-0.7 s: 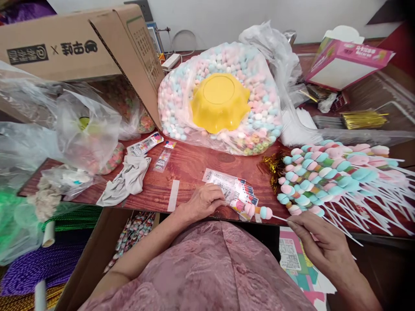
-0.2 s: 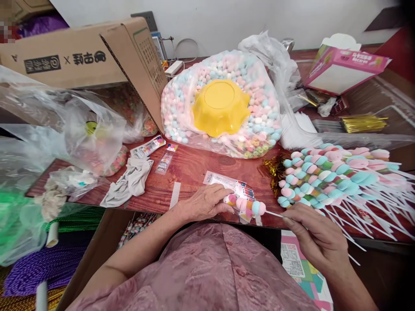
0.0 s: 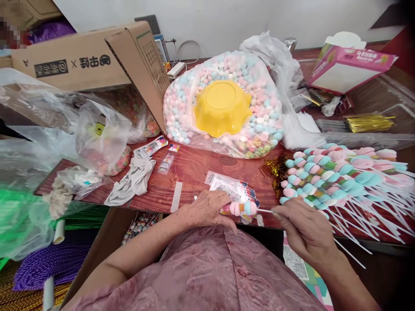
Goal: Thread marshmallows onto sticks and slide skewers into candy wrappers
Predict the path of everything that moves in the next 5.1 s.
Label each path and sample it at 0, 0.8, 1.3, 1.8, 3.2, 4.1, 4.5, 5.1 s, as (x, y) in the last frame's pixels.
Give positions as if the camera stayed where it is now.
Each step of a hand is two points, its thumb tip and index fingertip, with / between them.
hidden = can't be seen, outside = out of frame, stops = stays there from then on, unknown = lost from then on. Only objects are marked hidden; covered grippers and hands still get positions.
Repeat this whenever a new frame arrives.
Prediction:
pastel marshmallow skewer: (235, 208) (230, 202) (227, 203) (226, 205) (222, 198) (219, 202) (216, 200) (208, 191)
clear printed candy wrapper: (224, 209) (220, 200) (220, 206) (219, 206) (213, 197) (217, 202) (216, 200) (208, 191)
left hand: (236, 233)/(225, 208) (230, 209)/(221, 198) (233, 226)/(229, 205) (229, 223)/(234, 191) (212, 199)/(213, 191) (221, 205)/(217, 203) (225, 211)/(227, 195) (213, 180)/(215, 185)
right hand: (281, 215)/(273, 214) (267, 212)/(262, 216) (261, 200)/(256, 205) (265, 206)/(253, 212) (251, 202)/(259, 215) (237, 205)/(237, 213) (237, 204)/(234, 209) (232, 183)/(231, 165)

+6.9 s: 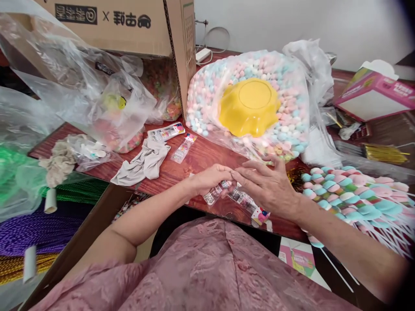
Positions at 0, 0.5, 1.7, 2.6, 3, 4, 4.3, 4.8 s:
pastel marshmallow skewer: (219, 188) (233, 181) (237, 191) (241, 189) (239, 205) (244, 185) (247, 164) (204, 193)
clear printed candy wrapper: (217, 191) (233, 181) (236, 193) (241, 189) (236, 206) (244, 185) (247, 164) (204, 193)
gold twist tie: hidden hidden (245, 183) (248, 181) (250, 199) hidden hidden hidden
left hand: (236, 182)/(232, 189) (236, 179)/(235, 185) (245, 187)/(245, 187) (251, 187)/(249, 195) (254, 207)/(245, 208) (248, 195)/(244, 198) (250, 179)/(251, 181) (215, 195)/(214, 198)
right hand: (245, 181)/(234, 178) (250, 174)/(249, 180) (248, 185)/(244, 179) (249, 191)/(246, 196) (259, 208)/(251, 212) (250, 189)/(250, 196) (246, 183)/(246, 191) (218, 188)/(217, 194)

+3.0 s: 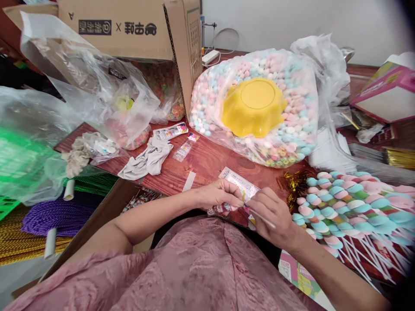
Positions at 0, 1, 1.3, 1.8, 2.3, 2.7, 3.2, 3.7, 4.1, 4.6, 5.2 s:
pastel marshmallow skewer: (232, 204) (238, 184) (244, 164) (200, 190) hidden hidden hidden hidden hidden hidden hidden
clear printed candy wrapper: (230, 205) (238, 184) (244, 164) (200, 190) hidden hidden hidden hidden hidden hidden hidden
clear printed candy wrapper: (185, 148) (185, 148) (185, 148) (185, 148) (185, 148) (189, 150) (194, 154) (192, 156) (192, 156) (195, 162) (200, 171)
off-white fabric gloves: (148, 158) (148, 158) (148, 158) (148, 158) (148, 158) (148, 158) (148, 158) (136, 149) (145, 144) (150, 146) (150, 146)
clear candy wrapper with colorful end: hidden hidden hidden hidden hidden hidden (168, 130) (167, 145) (172, 143) stops
left hand: (247, 207)/(239, 207) (240, 194)/(236, 196) (245, 179)/(248, 181) (210, 193)/(210, 196) (176, 171)/(177, 165) (192, 140)/(194, 141) (184, 159)/(182, 144) (150, 138)/(146, 131) (168, 141)/(165, 130) (199, 151)/(203, 154) (203, 176)/(208, 178)
right hand: (252, 208)/(245, 212) (246, 189)/(246, 196) (241, 182)/(242, 190) (214, 186)/(212, 192) (202, 203)/(202, 211) (237, 220)/(231, 221) (226, 191)/(219, 180) (224, 195)/(216, 191) (232, 206)/(224, 201) (229, 208)/(221, 209) (301, 209)/(289, 203)

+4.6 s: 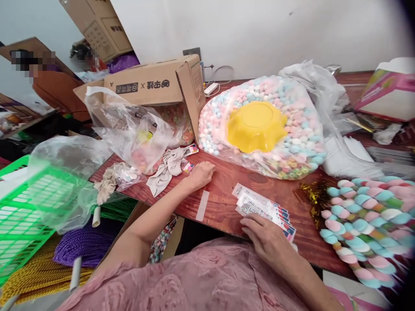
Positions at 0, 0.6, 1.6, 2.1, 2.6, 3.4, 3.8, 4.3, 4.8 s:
clear printed candy wrapper: (209, 180) (214, 188) (229, 196) (238, 198) (248, 202) (250, 202) (241, 197) (244, 205) (247, 205)
pastel marshmallow skewer: hidden hidden hidden (264, 188) (236, 178) (243, 174) (280, 192) (288, 212) (299, 218)
left hand: (211, 169)/(215, 172) (217, 194)/(222, 195) (230, 195)/(228, 197) (235, 199)/(238, 201) unknown
right hand: (248, 225)/(240, 226) (326, 222)/(311, 216) unknown

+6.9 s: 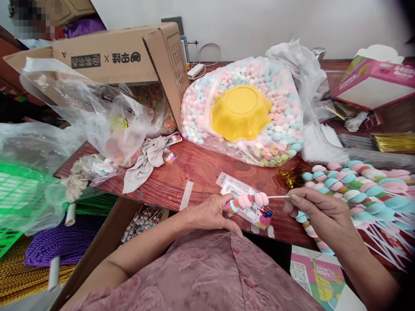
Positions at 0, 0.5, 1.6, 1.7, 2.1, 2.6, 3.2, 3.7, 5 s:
clear printed candy wrapper: (226, 207) (231, 206) (220, 197) (219, 194) (219, 207) (209, 208) (215, 212) (221, 194) (229, 198)
pastel marshmallow skewer: (248, 201) (245, 205) (229, 199) (227, 199) (223, 208) (213, 210) (214, 213) (221, 194) (229, 198)
left hand: (242, 229)/(236, 211) (240, 223)/(237, 212) (222, 201)/(220, 195) (216, 197)/(216, 193) (221, 220)/(217, 210) (218, 228)/(212, 215) (222, 223)/(218, 212) (225, 204)/(221, 200) (240, 205)/(236, 200)

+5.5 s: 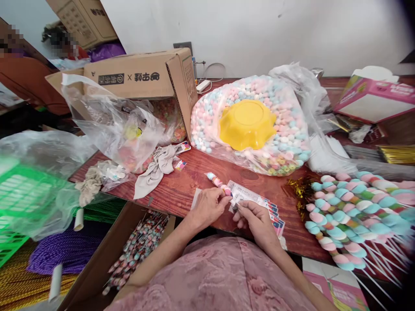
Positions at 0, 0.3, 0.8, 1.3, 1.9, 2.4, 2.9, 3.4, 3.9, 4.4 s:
clear printed candy wrapper: (219, 183) (215, 185) (214, 185) (212, 181) (222, 192) (224, 196) (237, 204) (224, 216) (253, 216) (248, 215)
pastel marshmallow skewer: (220, 184) (216, 186) (215, 186) (213, 182) (222, 192) (225, 195) (237, 203) (226, 214) (253, 216) (248, 215)
left hand: (230, 198)/(226, 202) (224, 200)/(220, 204) (215, 197)/(215, 200) (217, 204)/(219, 206) (222, 190)/(224, 185) (233, 185)/(229, 191) (239, 192)/(239, 205) (241, 199)/(238, 211) (256, 218)/(250, 224) (251, 218)/(244, 225)
right hand: (238, 206)/(236, 215) (233, 209)/(231, 217) (228, 211)/(227, 221) (219, 207)/(219, 217) (253, 205)/(248, 208) (249, 188)/(247, 176) (244, 191)/(238, 193) (248, 203)/(235, 196) (260, 221)/(258, 222) (255, 217)/(255, 223)

